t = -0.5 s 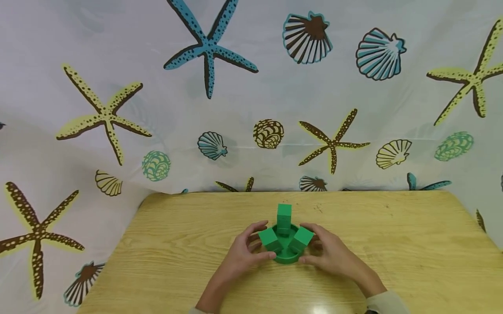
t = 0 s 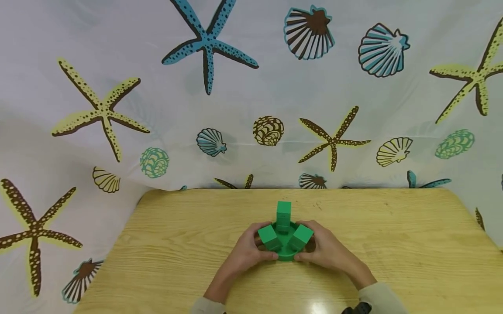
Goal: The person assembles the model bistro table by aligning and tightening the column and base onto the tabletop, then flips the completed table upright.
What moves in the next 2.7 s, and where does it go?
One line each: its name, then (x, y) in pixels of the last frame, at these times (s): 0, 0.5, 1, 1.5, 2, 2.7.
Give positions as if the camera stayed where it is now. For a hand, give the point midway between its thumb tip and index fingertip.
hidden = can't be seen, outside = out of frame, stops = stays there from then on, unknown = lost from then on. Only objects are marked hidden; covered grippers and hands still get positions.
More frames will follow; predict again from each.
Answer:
green three-legged model table: (285, 235) (288, 229) (289, 218) (289, 222) (291, 229) (292, 236)
left hand: (260, 230) (262, 223) (259, 219) stops
right hand: (278, 231) (283, 226) (287, 222) (290, 217) (289, 213) (288, 218)

